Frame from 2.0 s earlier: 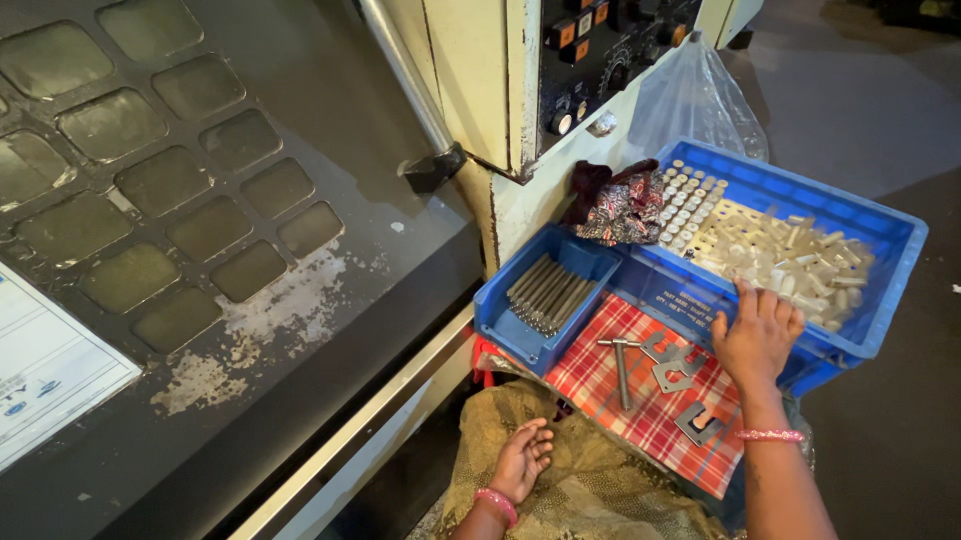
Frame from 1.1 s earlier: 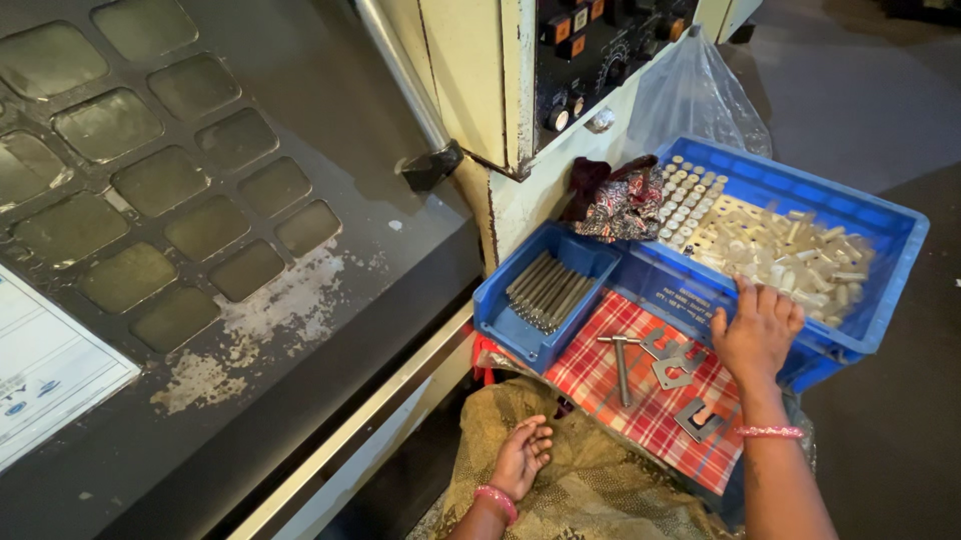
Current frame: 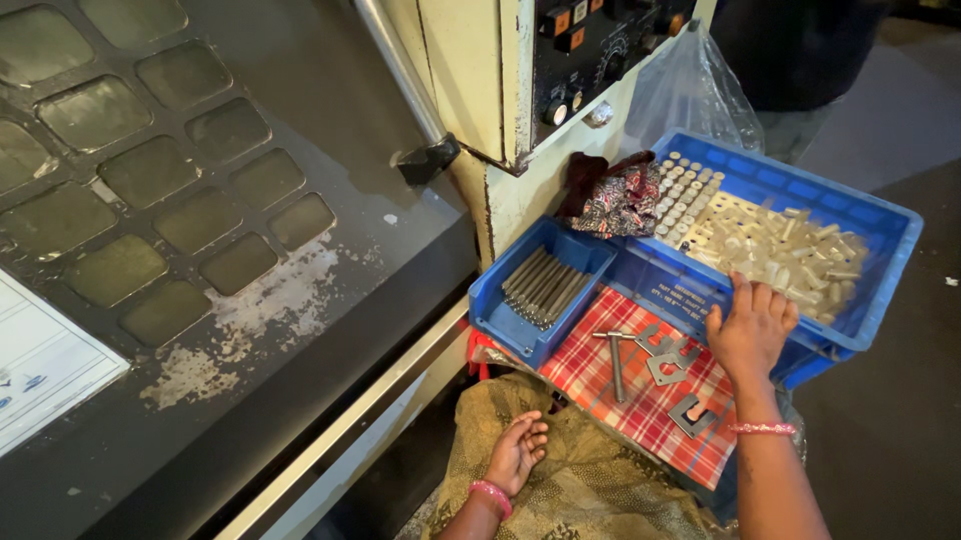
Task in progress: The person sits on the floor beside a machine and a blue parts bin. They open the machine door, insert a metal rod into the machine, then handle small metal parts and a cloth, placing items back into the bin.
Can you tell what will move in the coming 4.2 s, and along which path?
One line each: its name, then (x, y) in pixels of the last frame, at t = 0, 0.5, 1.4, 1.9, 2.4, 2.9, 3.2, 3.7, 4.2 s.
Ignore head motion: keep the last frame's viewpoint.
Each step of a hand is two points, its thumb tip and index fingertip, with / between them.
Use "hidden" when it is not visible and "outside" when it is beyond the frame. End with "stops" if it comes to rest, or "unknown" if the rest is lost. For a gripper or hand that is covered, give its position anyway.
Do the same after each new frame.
sliding machine door with window grid: (237, 264) (237, 264) (237, 264) (237, 264) (233, 251) (231, 260) (208, 278) stops
left hand: (527, 419)/(538, 416) (528, 418)/(539, 414) (544, 432)/(549, 426) (510, 313)/(509, 300) (463, 114)/(412, 96) (462, 125)/(419, 117) (441, 136)/(400, 131) (446, 138)/(405, 131) (451, 142)/(412, 132)

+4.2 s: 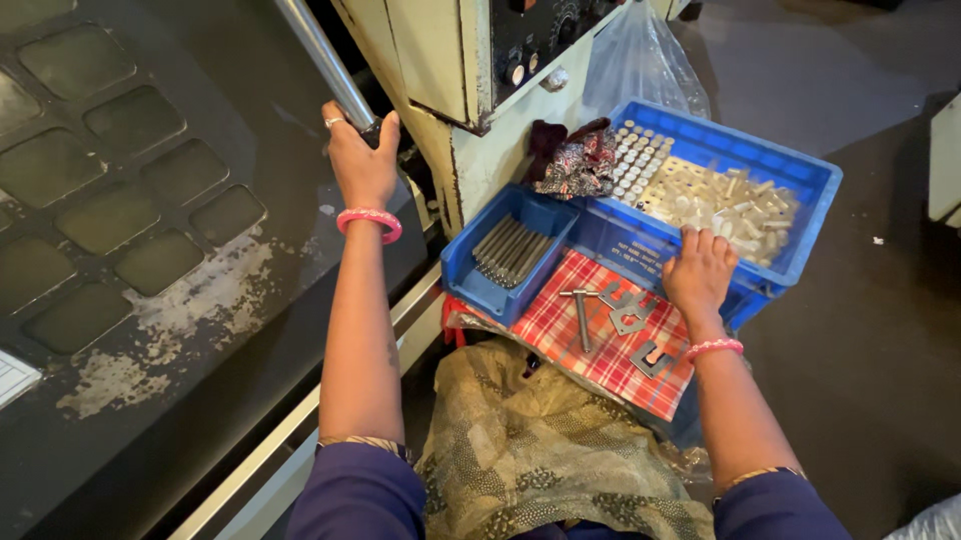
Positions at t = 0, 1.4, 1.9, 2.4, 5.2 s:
sliding machine door with window grid: (156, 262) (162, 265) (160, 261) (97, 307) hidden
left hand: (393, 114)/(352, 107) (396, 120)/(353, 112) (394, 120)/(351, 110) (309, 172)/(270, 166) (265, 366)/(266, 366)

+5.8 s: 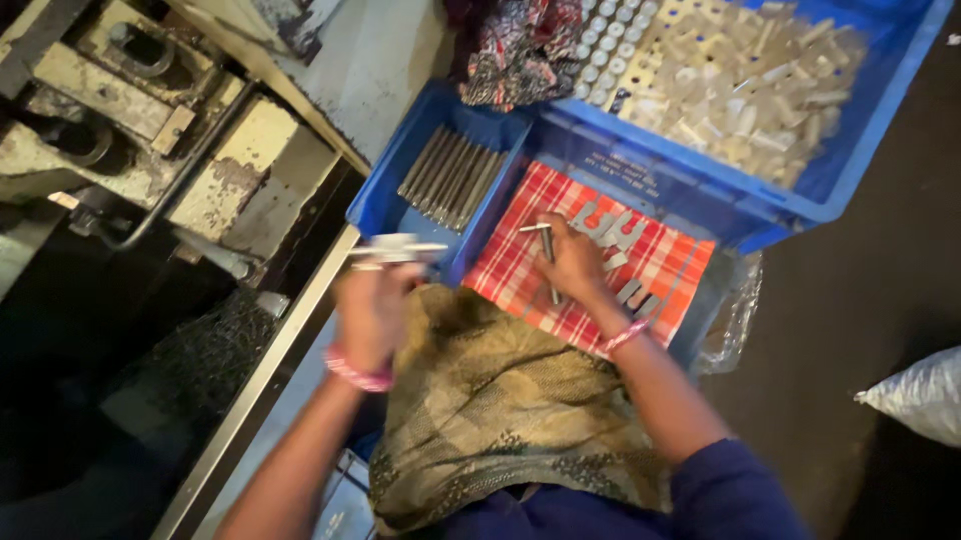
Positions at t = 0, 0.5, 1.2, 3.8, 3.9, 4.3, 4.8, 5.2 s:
dark unmachined metal rod: (550, 258) (559, 262) (383, 190) outside outside outside outside outside
metal lathe dog clamp: (542, 226) (566, 215) (360, 140) outside outside outside outside outside
shiny machined metal rod: (390, 261) (522, 262) (546, 232) stops
metal lathe dog clamp: (396, 247) (522, 218) (552, 192) stops
left hand: (380, 261)/(407, 256) (524, 256)/(515, 241) (396, 235)/(389, 215) outside outside outside outside outside
right hand: (537, 255)/(544, 216) (557, 242)/(578, 209) (387, 168)/(365, 122) unknown

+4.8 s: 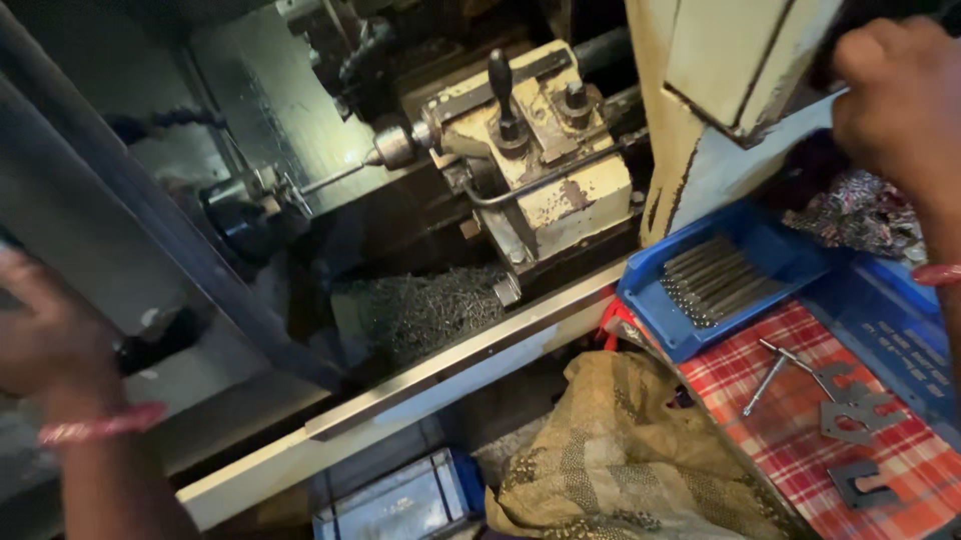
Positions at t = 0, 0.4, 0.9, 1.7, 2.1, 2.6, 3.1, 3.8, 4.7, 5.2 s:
sliding machine door with window grid: (120, 307) (114, 280) (132, 250) (249, 198) (298, 174) (396, 287) stops
shiny machined metal rod: (763, 386) (763, 386) (763, 386) (763, 386) (763, 386) (763, 386) (763, 386) (763, 391) (709, 330) (721, 362)
metal lathe dog clamp: (785, 354) (785, 354) (785, 354) (785, 354) (785, 354) (785, 354) (785, 354) (765, 351) (778, 360) (778, 360)
left hand: (35, 254)/(47, 244) (70, 284)/(65, 260) (121, 255)/(114, 249) (422, 151)/(394, 126) (568, 116)/(518, 78) (633, 337)/(629, 316) (626, 414)/(637, 409) (636, 408)/(646, 404) (641, 410)/(651, 407) (650, 419)/(657, 409)
right hand: (855, 97)/(862, 88) (839, 106)/(846, 112) (832, 131)/(835, 110) (734, 395)/(749, 373) (739, 394)/(749, 375) (758, 394)/(764, 376) (764, 391)/(773, 372) (758, 369)/(776, 331) (729, 346)/(736, 341) (734, 381)/(740, 383)

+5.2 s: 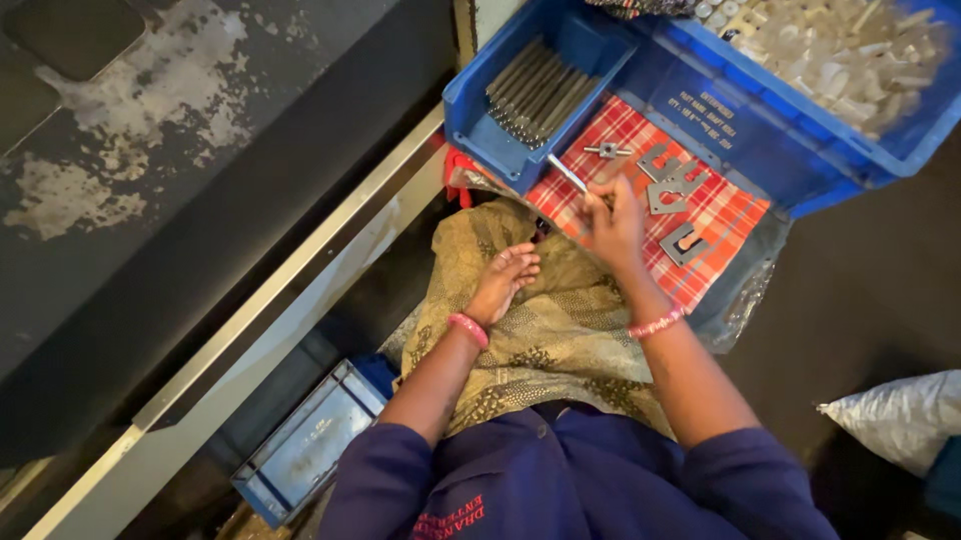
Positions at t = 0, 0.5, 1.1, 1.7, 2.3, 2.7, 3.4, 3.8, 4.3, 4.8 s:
shiny machined metal rod: (571, 177) (554, 264) (600, 248) (723, 197) (707, 188) (709, 186) (670, 235) (647, 255) (627, 266) (626, 269)
flat U-shaped metal snap gauge: (656, 160) (656, 160) (656, 160) (656, 160) hidden hidden (644, 243) (644, 249) (638, 260) (638, 263)
left hand: (527, 257)/(532, 246) (558, 276)/(557, 257) (429, 254)/(426, 235) (572, 240)/(569, 236) unknown
right hand: (587, 194)/(592, 194) (583, 277)/(586, 272) (616, 262)/(621, 256) (725, 216)/(732, 213) (707, 209)/(711, 209) (709, 201)/(712, 204) (678, 253)/(689, 252) (656, 270)/(669, 268) (638, 281)/(648, 278) (617, 289)/(627, 280)

